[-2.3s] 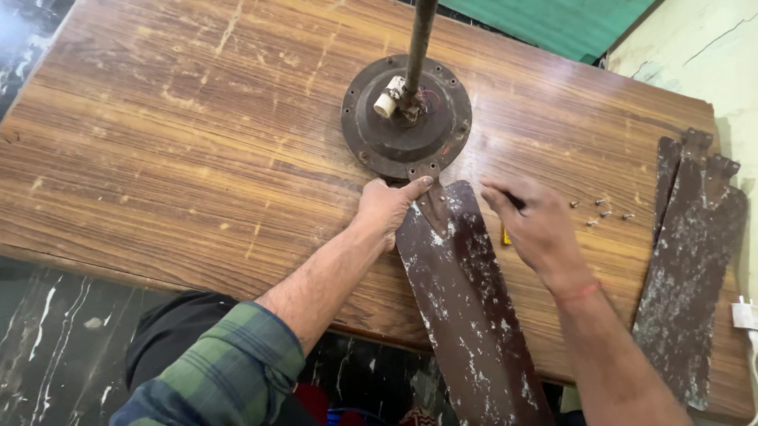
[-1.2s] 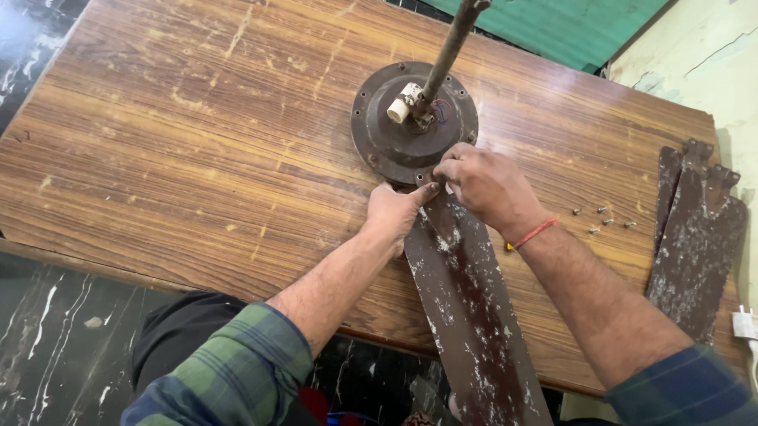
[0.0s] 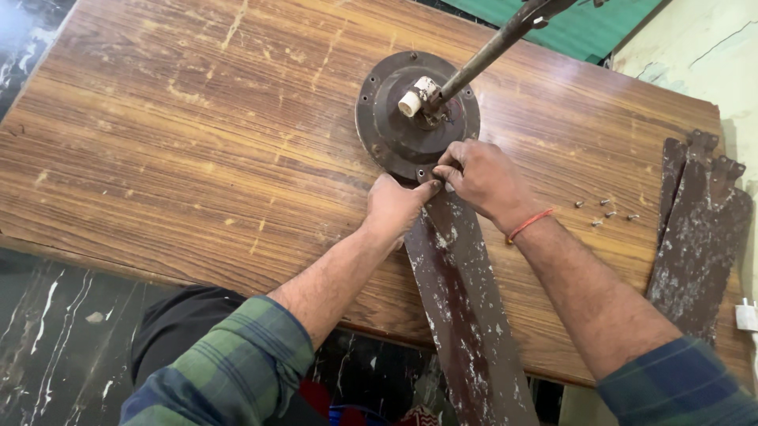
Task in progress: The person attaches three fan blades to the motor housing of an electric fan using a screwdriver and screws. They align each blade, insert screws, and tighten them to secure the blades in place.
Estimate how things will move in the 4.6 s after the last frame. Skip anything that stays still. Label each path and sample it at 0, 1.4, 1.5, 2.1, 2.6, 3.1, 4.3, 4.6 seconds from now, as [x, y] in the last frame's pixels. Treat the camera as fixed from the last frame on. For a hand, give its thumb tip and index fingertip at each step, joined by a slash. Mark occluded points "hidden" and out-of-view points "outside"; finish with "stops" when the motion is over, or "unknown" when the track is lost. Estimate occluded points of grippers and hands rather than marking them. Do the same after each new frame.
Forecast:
left hand: [437, 185]/[425, 183] [436, 185]/[415, 182] [436, 187]/[414, 185] [434, 187]/[412, 184] [433, 187]/[419, 194] [434, 190]/[415, 203] stops
right hand: [437, 171]/[444, 168] [421, 173]/[459, 178] [426, 176]/[462, 174] [441, 175]/[440, 169] [449, 172]/[444, 164] [451, 175]/[440, 170] [431, 169]/[456, 182] [438, 179]/[443, 169]

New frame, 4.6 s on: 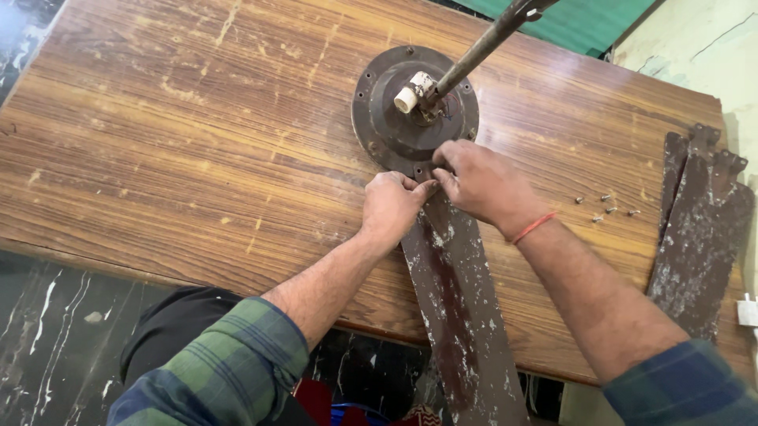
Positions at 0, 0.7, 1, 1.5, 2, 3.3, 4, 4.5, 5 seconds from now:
small yellow screwdriver: hidden [512, 204] [512, 204] [512, 204] [512, 204] [512, 204] [509, 199] [507, 196] [482, 188]
small metal screw: [578, 200] [516, 183] [491, 175] [449, 164] [421, 167] stops
right hand: [436, 174]/[442, 164] [560, 194]/[566, 179] [576, 197]/[574, 195] [454, 168]/[452, 163] [427, 170]/[428, 163] [428, 181]/[427, 173] [416, 175]/[433, 169] [495, 184]/[518, 176] [490, 190]/[496, 182]

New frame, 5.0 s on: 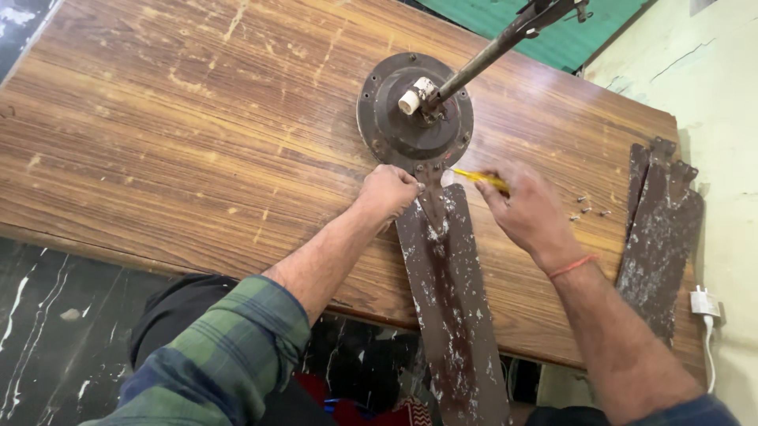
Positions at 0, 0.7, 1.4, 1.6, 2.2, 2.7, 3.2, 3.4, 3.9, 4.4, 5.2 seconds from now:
small yellow screwdriver: [486, 180] [436, 168] [440, 162] [428, 166] [433, 160] [429, 161] [430, 160] [434, 157] [432, 163] [466, 165] [457, 161]
right hand: [483, 187]/[488, 180] [455, 173]/[439, 165] [432, 165]/[450, 147] [434, 163]/[455, 159] [432, 164]/[449, 146] [431, 156]/[459, 156] [431, 160]/[454, 155] [429, 164]/[450, 152] [433, 169]/[444, 162] [472, 171]/[467, 159] [460, 167]/[462, 161]

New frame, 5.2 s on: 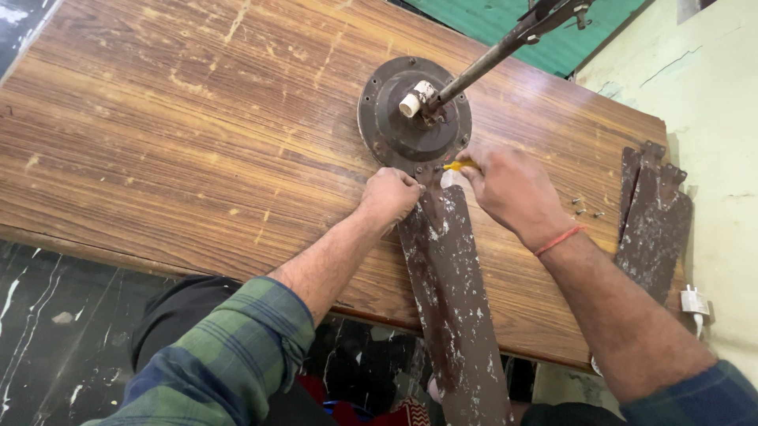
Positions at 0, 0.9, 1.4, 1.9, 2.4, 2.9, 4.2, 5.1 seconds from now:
right hand: [462, 170]/[462, 163] [455, 159]/[482, 167] [455, 162]/[471, 154] [453, 164]/[474, 159] [453, 162]/[481, 168] [451, 166]/[471, 156] [458, 167]/[468, 153] [455, 164]/[475, 166]

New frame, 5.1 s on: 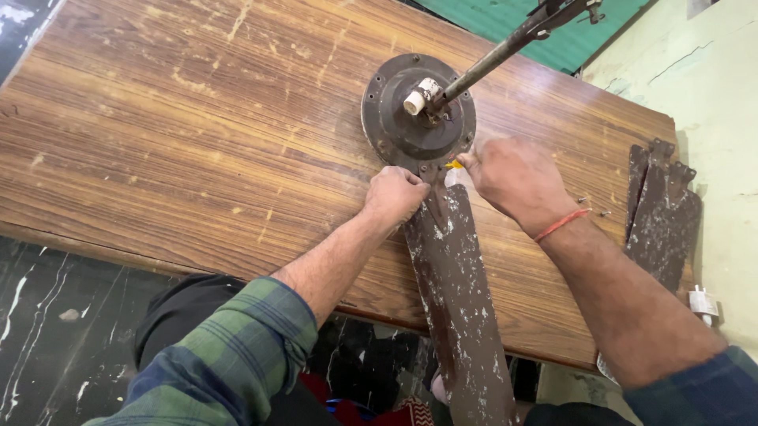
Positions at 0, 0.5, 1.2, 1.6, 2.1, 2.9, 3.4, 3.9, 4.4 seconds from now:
round fan motor housing with downrod: [418, 111] [418, 111] [418, 111] [418, 111] [418, 111] [418, 111] [418, 111] [431, 119] [436, 121]
brown fan blade with chipped paint: [457, 306] [457, 307] [457, 308] [458, 305] [458, 305] [456, 304] [463, 309] [448, 314] [404, 319]
small yellow screwdriver: [458, 163] [457, 161] [458, 165] [454, 162] [459, 158] [464, 161] [504, 212] stops
small metal screw: [441, 167] [440, 167] [441, 168] [441, 166] [440, 166] [391, 101] stops
left hand: [425, 188]/[421, 189] [425, 187]/[420, 189] [426, 187]/[421, 188] [426, 186]/[421, 189] [425, 186]/[419, 187] [422, 184]/[418, 184] [428, 206]/[410, 192] [424, 292]/[401, 247] [388, 281]/[378, 232]
right hand: [460, 161]/[481, 164] [457, 155]/[480, 160] [457, 160]/[490, 170] [455, 157]/[476, 158] [457, 162]/[472, 152] [470, 154]/[481, 160] [509, 221]/[517, 221] stops

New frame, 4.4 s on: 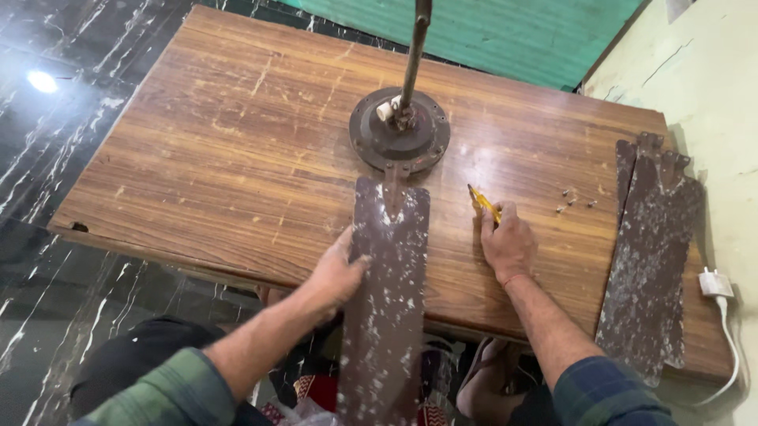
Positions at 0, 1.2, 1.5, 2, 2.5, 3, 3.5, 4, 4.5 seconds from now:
brown fan blade with chipped paint: [386, 290] [229, 116] [236, 101] [264, 88] stops
brown fan blade with chipped paint: [651, 270] [651, 270] [651, 270] [651, 270] [651, 270] [651, 270] [644, 251] [648, 247] [499, 235]
small yellow screwdriver: [487, 206] [481, 204] [480, 202] [489, 191] [611, 181] [663, 226] [651, 235] [662, 226] [528, 261]
left hand: [371, 259]/[364, 222] [276, 94]/[254, 97] [288, 74]/[274, 76] [362, 161]/[368, 172] [389, 153]/[387, 169] [386, 157]/[384, 161] [388, 163]/[387, 169] [387, 164]/[388, 172] [383, 162]/[379, 174]
right hand: [486, 209]/[498, 210] [481, 209]/[493, 210] [478, 207]/[491, 209] [495, 200]/[501, 201] [607, 190]/[611, 198] [652, 236]/[655, 249] [604, 240]/[642, 264] [619, 236]/[658, 248] [485, 283]/[514, 268]

